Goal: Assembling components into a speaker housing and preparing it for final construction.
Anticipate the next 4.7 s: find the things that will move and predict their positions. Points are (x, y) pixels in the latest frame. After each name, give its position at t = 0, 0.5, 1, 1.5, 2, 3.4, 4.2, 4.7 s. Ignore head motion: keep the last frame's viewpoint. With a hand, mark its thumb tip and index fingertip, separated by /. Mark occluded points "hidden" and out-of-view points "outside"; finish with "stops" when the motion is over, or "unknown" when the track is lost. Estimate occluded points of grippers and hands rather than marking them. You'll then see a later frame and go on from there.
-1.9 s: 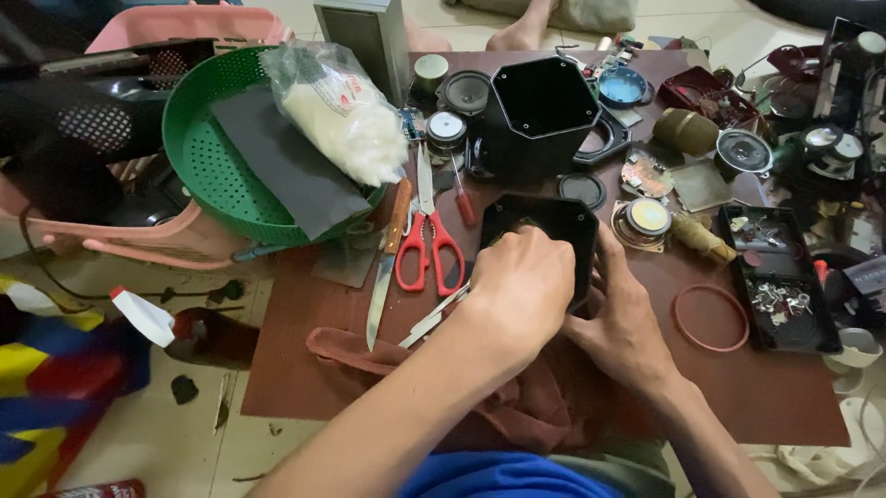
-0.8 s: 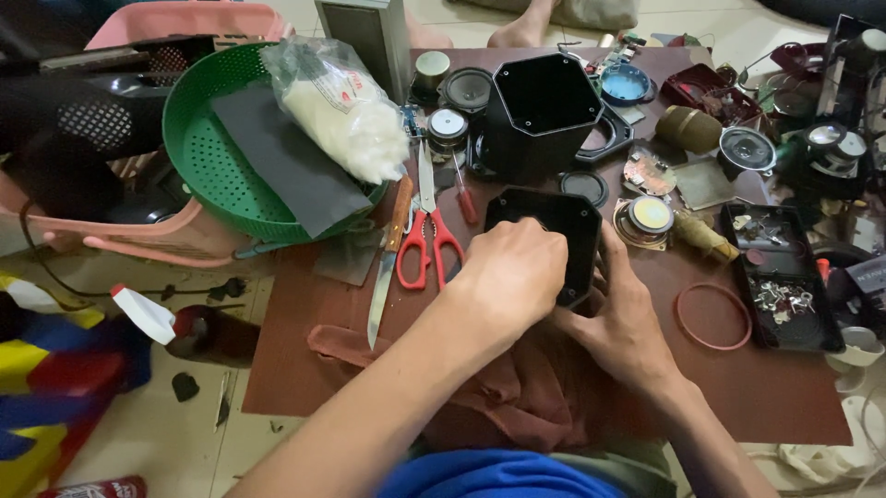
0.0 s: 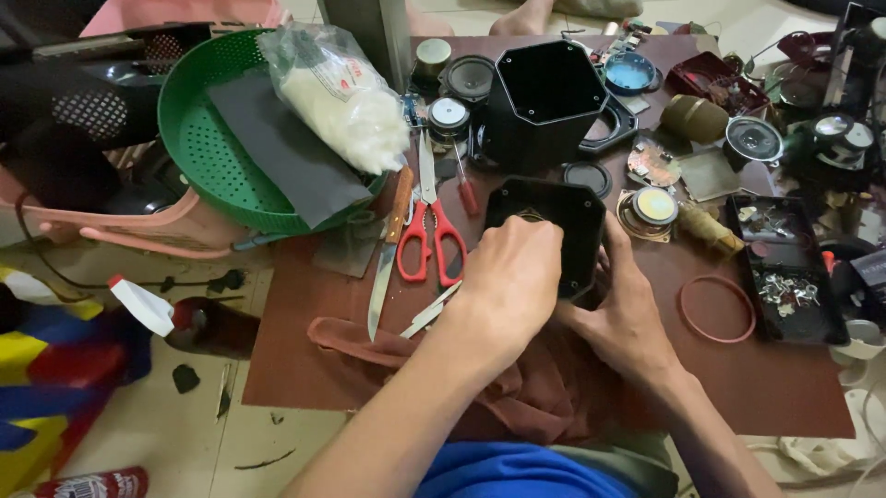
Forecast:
black octagonal speaker housing: (547, 238) (546, 238) (552, 230) (549, 229) (548, 230) (551, 229) (536, 223) (543, 221)
red-handled screwdriver: (465, 185) (465, 185) (465, 185) (465, 185) (465, 185) (465, 185) (465, 185) (466, 165)
left hand: (541, 256)/(543, 258) (541, 255)/(536, 251) (548, 238)/(545, 212) (544, 246)/(544, 232) (545, 247)/(546, 232) (542, 242)/(543, 228) (461, 292)/(444, 283) (456, 212)/(476, 190)
right hand: (548, 301)/(599, 203) (546, 300)/(598, 203) (549, 294)/(601, 203) (549, 297)/(599, 201) (548, 298)/(596, 201) (546, 298)/(596, 204) (537, 302)/(595, 216) (610, 279)/(632, 238)

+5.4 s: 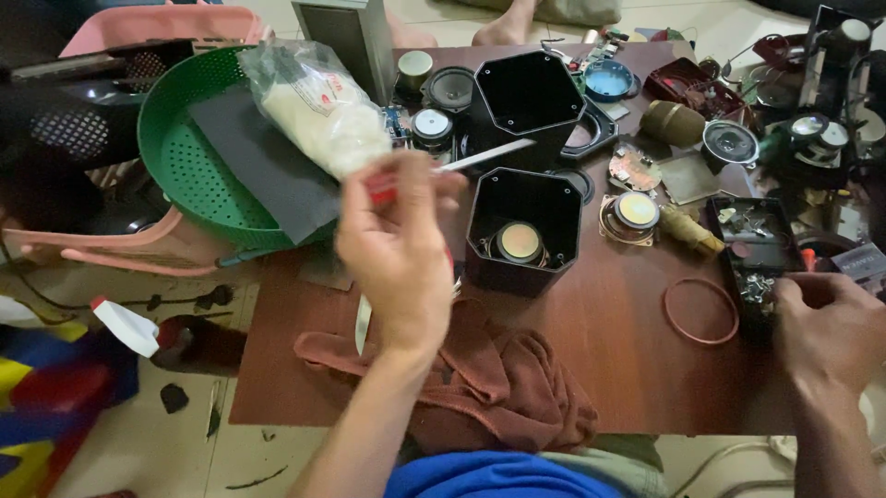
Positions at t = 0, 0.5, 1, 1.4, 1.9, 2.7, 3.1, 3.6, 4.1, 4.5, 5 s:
red-handled screwdriver: (426, 174) (508, 234) (501, 227) (504, 224) (506, 229) (540, 254) (540, 254) (539, 261) (509, 253) (504, 230) (538, 251)
small silver screw: hidden hidden hidden hidden hidden (645, 240) (641, 241) (635, 239) (600, 212) (565, 234) hidden
left hand: (419, 160)/(420, 156) (507, 216)/(504, 218) (489, 209)/(488, 213) (490, 204)/(491, 210) (494, 209)/(496, 214) (545, 252)/(535, 239) (547, 252)/(536, 240) (541, 262)/(536, 253) (500, 250)/(509, 251) (511, 223)/(504, 218) (529, 234)/(516, 243)
right hand: (797, 295)/(796, 285) (760, 279)/(776, 283) (760, 276)/(777, 285) (783, 285)/(788, 282) (762, 283)/(781, 288) (663, 247)/(647, 226) (654, 249)/(637, 228) (649, 244)/(631, 229) (638, 228)/(626, 199) (529, 309)/(585, 193) (525, 293)/(568, 203)

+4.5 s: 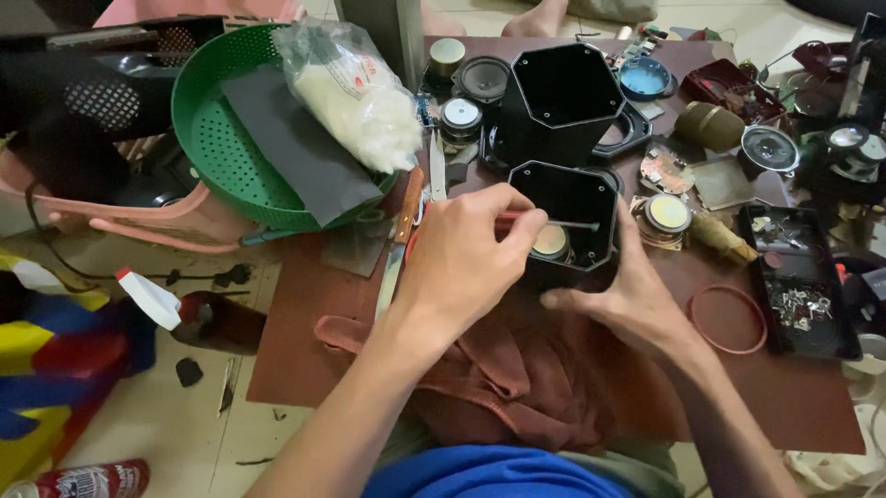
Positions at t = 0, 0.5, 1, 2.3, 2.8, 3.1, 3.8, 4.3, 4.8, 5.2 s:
black octagonal speaker housing: (561, 225) (560, 226) (562, 227) (565, 226) (555, 220) (546, 230) (563, 212) (572, 210) (579, 235) (574, 230)
small speaker driver with tan magnet: (548, 241) (556, 235) (563, 236) hidden hidden hidden hidden hidden (575, 248) (567, 239)
red-handled screwdriver: (532, 220) (563, 244) hidden hidden hidden hidden hidden hidden hidden hidden
left hand: (540, 213)/(532, 209) (556, 226)/(541, 235) (563, 237)/(544, 238) (574, 245)/(566, 220) (560, 226)/(548, 197) (552, 233)/(539, 203) (567, 215)/(565, 199) (567, 205)/(552, 195) (536, 209)/(537, 208) (528, 224)/(525, 224)
right hand: (548, 303)/(612, 189) (544, 287)/(594, 198) (548, 289)/(598, 200) (552, 288)/(595, 202) (529, 282)/(594, 227) (579, 287)/(586, 238) (576, 258)/(638, 171) (506, 248)/(641, 194) (574, 290)/(655, 169) (530, 284)/(551, 256)

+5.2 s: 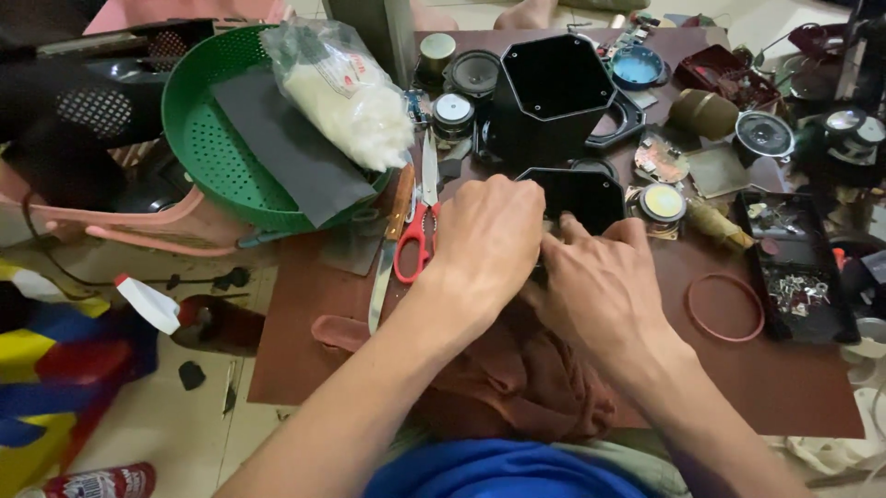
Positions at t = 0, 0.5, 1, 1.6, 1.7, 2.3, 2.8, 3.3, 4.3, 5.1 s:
black octagonal speaker housing: (565, 224) (556, 243) (556, 246) (554, 243) (553, 240) (546, 224) (546, 232) (545, 232) (541, 233) (552, 231)
small speaker driver with tan magnet: (550, 232) (547, 239) (544, 245) (537, 242) (536, 239) hidden hidden hidden hidden (532, 244)
left hand: (520, 220)/(518, 220) (531, 238)/(526, 236) (523, 244)/(518, 244) (510, 233)/(505, 236) (507, 231)/(502, 234) (499, 217)/(494, 214) (501, 220)/(498, 216) (504, 216)/(502, 215) (508, 220)/(496, 208) (508, 215)/(497, 211)
right hand: (524, 279)/(545, 251) (515, 321)/(516, 298) (524, 327)/(518, 289) (519, 315)/(525, 298) (521, 312)/(522, 287) (505, 262)/(517, 260) (527, 227)/(543, 232) (528, 229)/(542, 234) (538, 234)/(556, 230) (526, 297)/(569, 192)

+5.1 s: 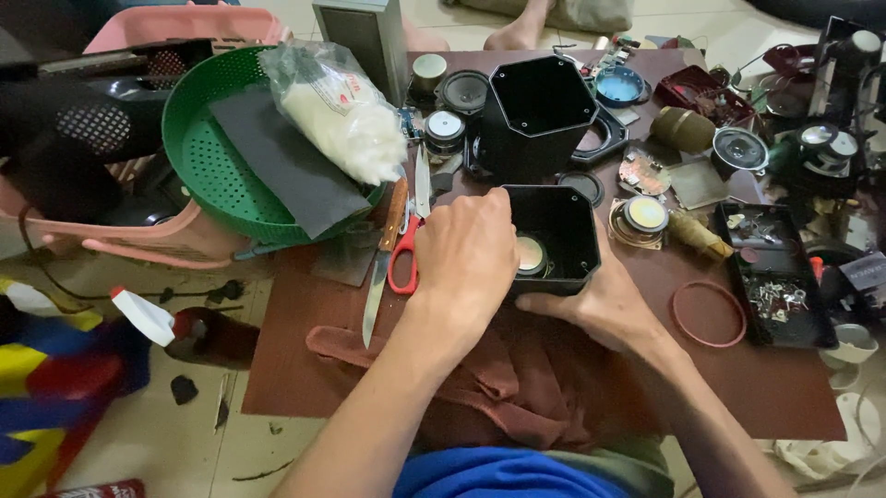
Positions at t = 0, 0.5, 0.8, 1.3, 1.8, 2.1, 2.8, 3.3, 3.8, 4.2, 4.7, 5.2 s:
black octagonal speaker housing: (545, 242) (548, 234) (541, 236) (540, 232) (533, 228) (533, 224) (528, 228) (527, 224) (528, 225) (524, 221) stops
small speaker driver with tan magnet: (526, 255) (532, 239) (529, 240) (529, 239) (527, 236) hidden hidden hidden (525, 238) (520, 231) (516, 229) (510, 225)
left hand: (503, 227)/(492, 223) (519, 232)/(498, 240) (498, 230)/(501, 230) (522, 227)/(508, 229) (509, 227)/(504, 230) (506, 224)/(507, 227) (497, 231)/(501, 234) (494, 227)/(499, 233) (500, 225)/(499, 229) (505, 222)/(491, 228) (500, 225)/(488, 222) (497, 227)/(488, 217)
right hand: (521, 307)/(561, 204) (521, 286)/(578, 199) (519, 290)/(579, 195) (520, 289)/(576, 192) (524, 285)/(570, 184) (565, 238)/(585, 166) (535, 244)/(534, 221) (528, 239)/(529, 216) (543, 291)/(606, 163) (513, 275)/(563, 176) (511, 278)/(564, 175) (508, 276)/(557, 177)

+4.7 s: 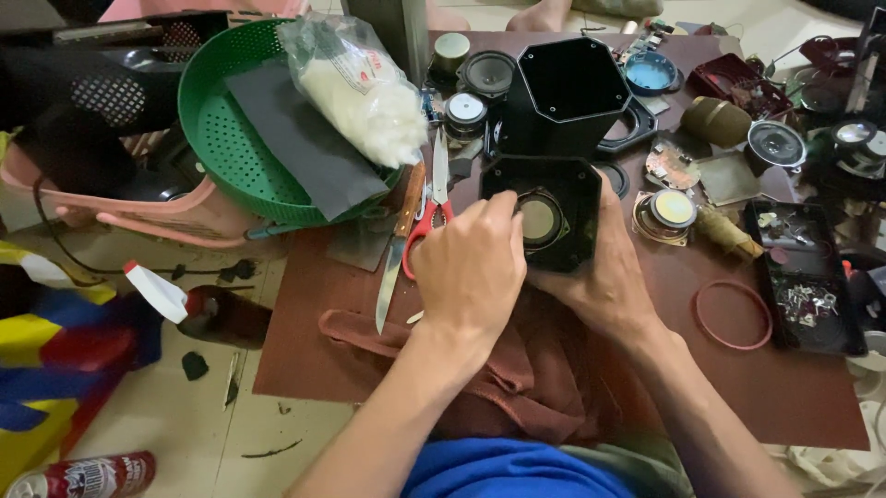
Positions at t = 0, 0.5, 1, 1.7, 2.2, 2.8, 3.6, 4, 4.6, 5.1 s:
left hand: (521, 216)/(508, 212) (517, 217)/(509, 207) (516, 217)/(503, 213) (515, 220)/(519, 199) (514, 220)/(517, 201) (516, 224)/(519, 203) (508, 217)/(519, 194) (510, 216)/(519, 193) (507, 210)/(512, 193) (549, 175)/(514, 189)
right hand: (528, 270)/(590, 166) (525, 268)/(582, 167) (524, 269)/(583, 165) (523, 267)/(587, 164) (522, 267)/(585, 165) (527, 266)/(588, 164) (526, 261)/(587, 161) (527, 259)/(589, 158) (525, 260)/(584, 159) (533, 270)/(570, 158)

